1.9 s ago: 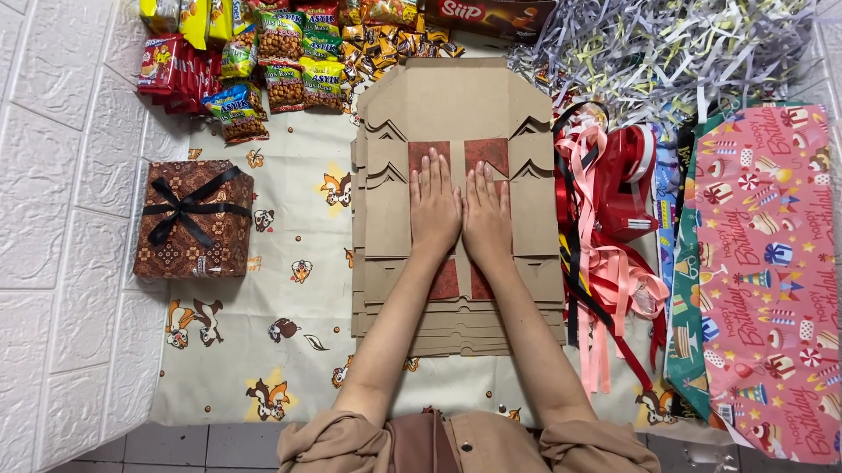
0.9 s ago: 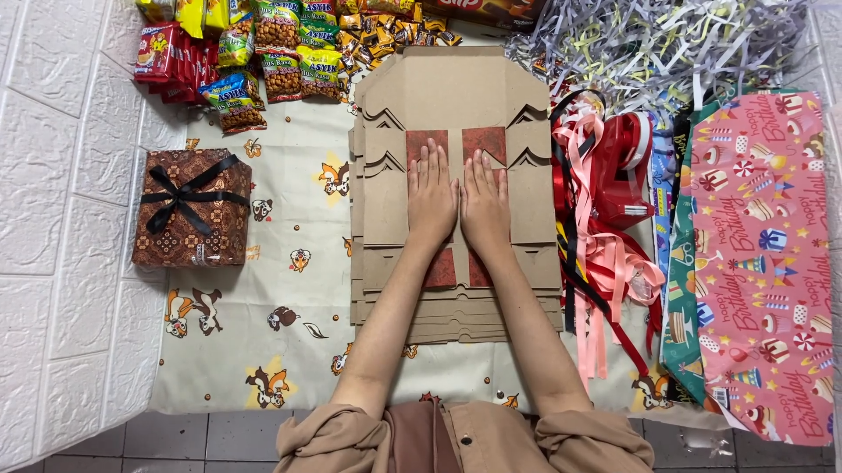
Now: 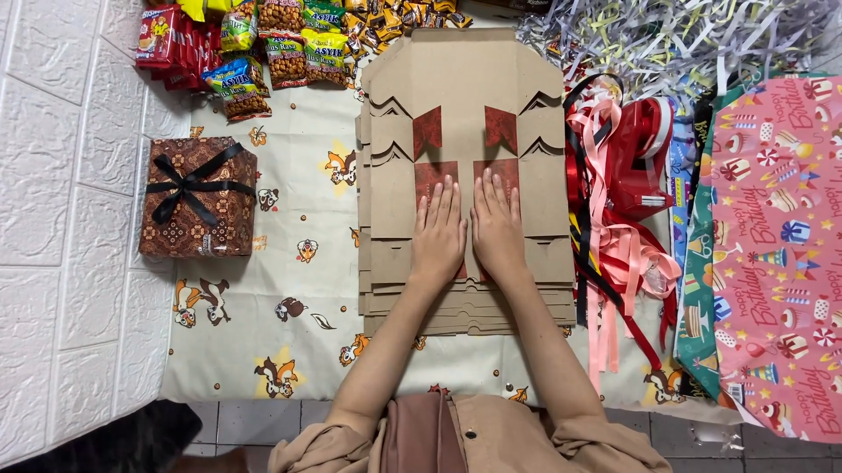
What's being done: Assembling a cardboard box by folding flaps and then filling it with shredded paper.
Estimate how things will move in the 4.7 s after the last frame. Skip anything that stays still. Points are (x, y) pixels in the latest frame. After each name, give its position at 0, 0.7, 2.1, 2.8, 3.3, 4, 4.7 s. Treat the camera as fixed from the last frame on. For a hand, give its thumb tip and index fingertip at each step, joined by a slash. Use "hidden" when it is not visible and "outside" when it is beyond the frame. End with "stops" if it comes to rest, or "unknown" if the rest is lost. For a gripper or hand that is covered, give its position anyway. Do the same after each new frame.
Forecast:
brown cardboard box with red flaps: (466, 194) (465, 192) (466, 177) (474, 177) (480, 176) stops
left hand: (466, 221)/(458, 186) (468, 218)/(459, 184) (394, 190)/(395, 180) (425, 197)/(424, 192) (428, 202)/(430, 197) (429, 196)/(437, 180) (437, 208)/(442, 201)
right hand: (472, 210)/(476, 180) (472, 219)/(477, 189) (421, 229)/(416, 220) (432, 220)/(430, 209) (442, 213)/(441, 208) (446, 201)/(447, 185) (438, 195)/(443, 184)

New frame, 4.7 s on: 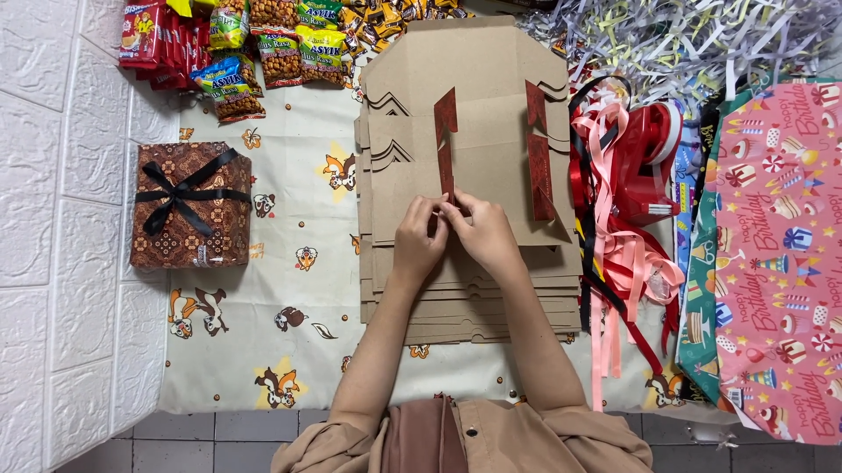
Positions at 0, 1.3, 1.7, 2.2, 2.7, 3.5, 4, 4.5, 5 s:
brown cardboard box with red flaps: (489, 179) (497, 180) (502, 183) (500, 187) (499, 188) (495, 184) (497, 181) (484, 182) (474, 187)
left hand: (442, 214)/(447, 208) (503, 162)/(514, 151) (537, 179)/(567, 144) (548, 158)/(542, 150) (553, 157)/(552, 146) (552, 152)/(564, 140) (559, 150)/(571, 121) (403, 167)/(396, 152) (423, 196)/(412, 186)
right hand: (444, 203)/(449, 190) (529, 226)/(555, 171) (569, 210)/(562, 182) (582, 209)/(586, 189) (572, 214)/(577, 190) (554, 181)/(563, 181) (559, 167)/(553, 150) (537, 191)/(549, 164) (450, 117)/(455, 89)

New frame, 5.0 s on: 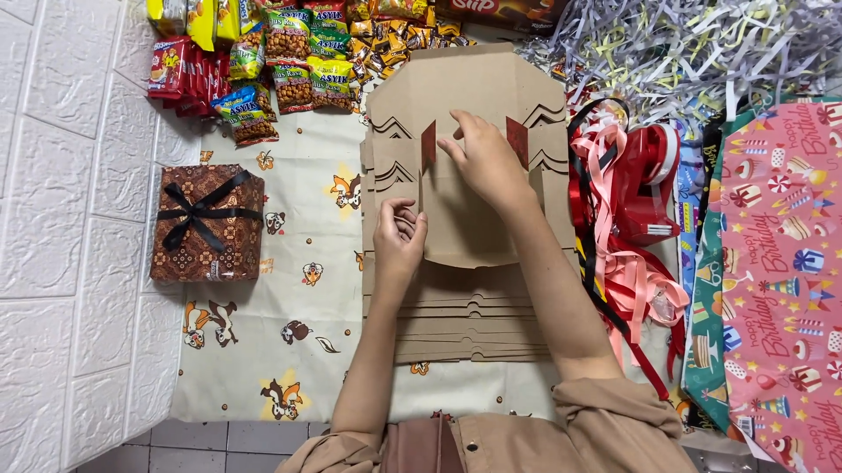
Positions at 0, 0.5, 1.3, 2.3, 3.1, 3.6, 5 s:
left hand: (422, 216)/(411, 206) (413, 214)/(411, 215) (406, 219)/(406, 223) (418, 210)/(420, 215) (410, 208)/(414, 217) (409, 206)/(413, 211) (415, 206)/(396, 176)
right hand: (447, 142)/(453, 115) (442, 140)/(440, 122) (440, 174)/(437, 154) (428, 208)/(429, 195) (429, 217)/(426, 217) (438, 224)/(419, 221) (540, 171)/(555, 143)

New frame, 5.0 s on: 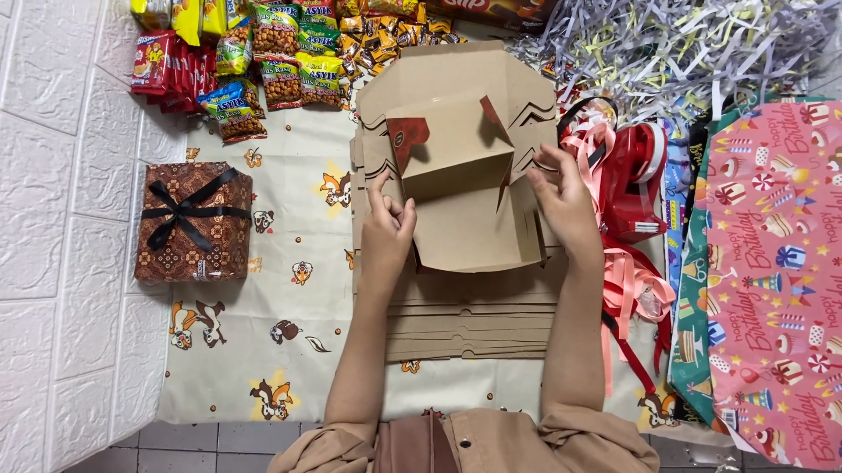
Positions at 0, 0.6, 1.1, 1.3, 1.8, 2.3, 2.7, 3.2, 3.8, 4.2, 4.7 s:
left hand: (407, 206)/(388, 175) (501, 176)/(512, 169) (518, 174)/(518, 174) (522, 173)/(522, 172) (523, 179)/(523, 179) (517, 189)/(514, 185) (516, 195)/(512, 193) (520, 203)/(517, 203) (372, 215)/(382, 198) (419, 214)/(409, 174) (421, 220)/(408, 177)
right hand: (532, 171)/(547, 143) (521, 229)/(526, 195) (528, 214)/(522, 188) (529, 213)/(521, 191) (530, 213)/(518, 194) (525, 212)/(513, 192) (527, 210)/(513, 191) (524, 216)/(518, 198) (558, 201)/(539, 181) (564, 209)/(544, 187) (543, 212)/(540, 185)

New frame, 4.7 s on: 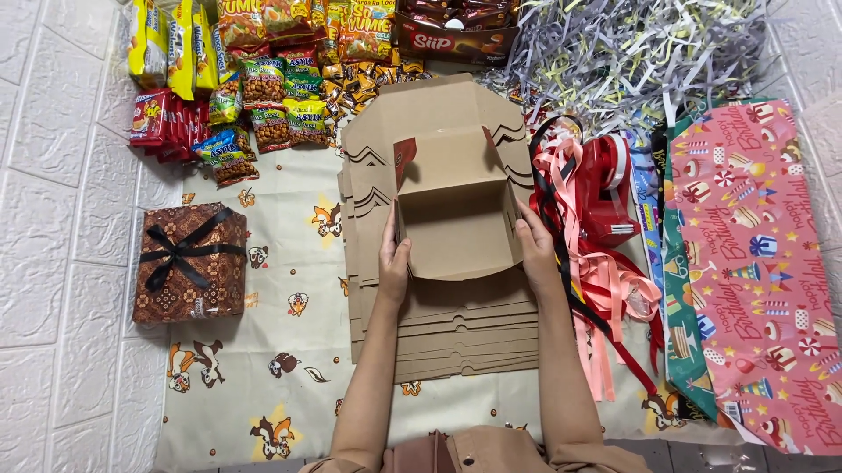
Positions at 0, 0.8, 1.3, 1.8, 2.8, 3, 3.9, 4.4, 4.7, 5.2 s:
handful of shredded paper: hidden hidden hidden hidden (616, 74) (623, 64) (588, 54) (573, 46) (534, 54) (582, 59)
left hand: (408, 241)/(392, 202) (436, 261)/(424, 221) (425, 279)/(415, 278) (480, 215)/(486, 207) (592, 110)/(608, 70) (617, 103)/(628, 17) (581, 35)/(588, 24) (553, 31)/(559, 11) (500, 47)/(512, 43) (536, 74)/(544, 16)
right hand: (522, 223)/(517, 198) (487, 256)/(503, 202) (499, 266)/(511, 263) (547, 211)/(547, 189) (645, 54)/(643, 43) (628, 64)/(618, 54) (606, 104)/(603, 92) (612, 78)/(622, 49) (606, 97)/(606, 67) (665, 25)/(643, 12)

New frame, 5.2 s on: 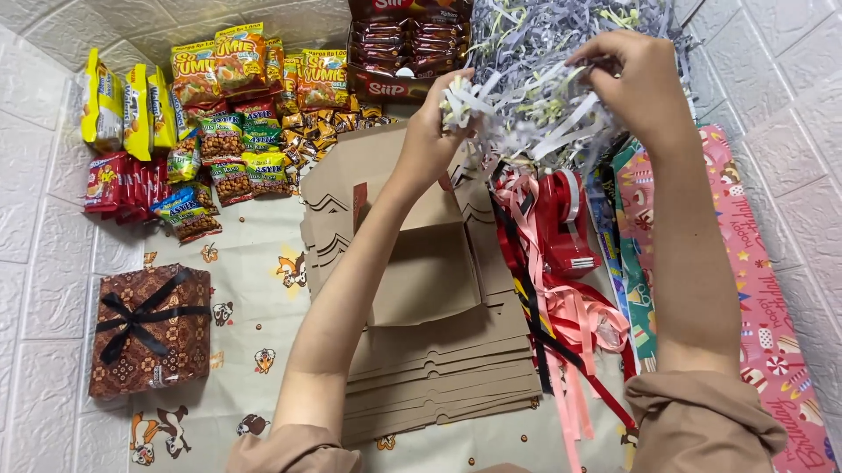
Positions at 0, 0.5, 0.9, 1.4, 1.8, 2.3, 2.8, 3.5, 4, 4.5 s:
handful of shredded paper: (516, 112) (422, 217) (381, 256) (379, 243) (402, 263) (400, 264) (412, 272) (408, 274) (401, 273) (410, 270)
left hand: (474, 127)/(473, 76) (418, 230)/(424, 203) (370, 273)/(367, 256) (362, 283)/(355, 248) (399, 294)/(388, 242) (359, 290)/(369, 244) (397, 290)/(404, 265) (375, 331)/(380, 300) (380, 298)/(378, 297) (407, 299)/(411, 292)
right hand: (589, 78)/(567, 67) (458, 214)/(418, 169) (462, 274)/(430, 187) (481, 224)/(474, 211) (442, 281)/(427, 259) (444, 274)/(428, 247) (439, 282)/(431, 285) (449, 326)/(444, 311) (406, 284)/(394, 256) (426, 297)/(411, 269)

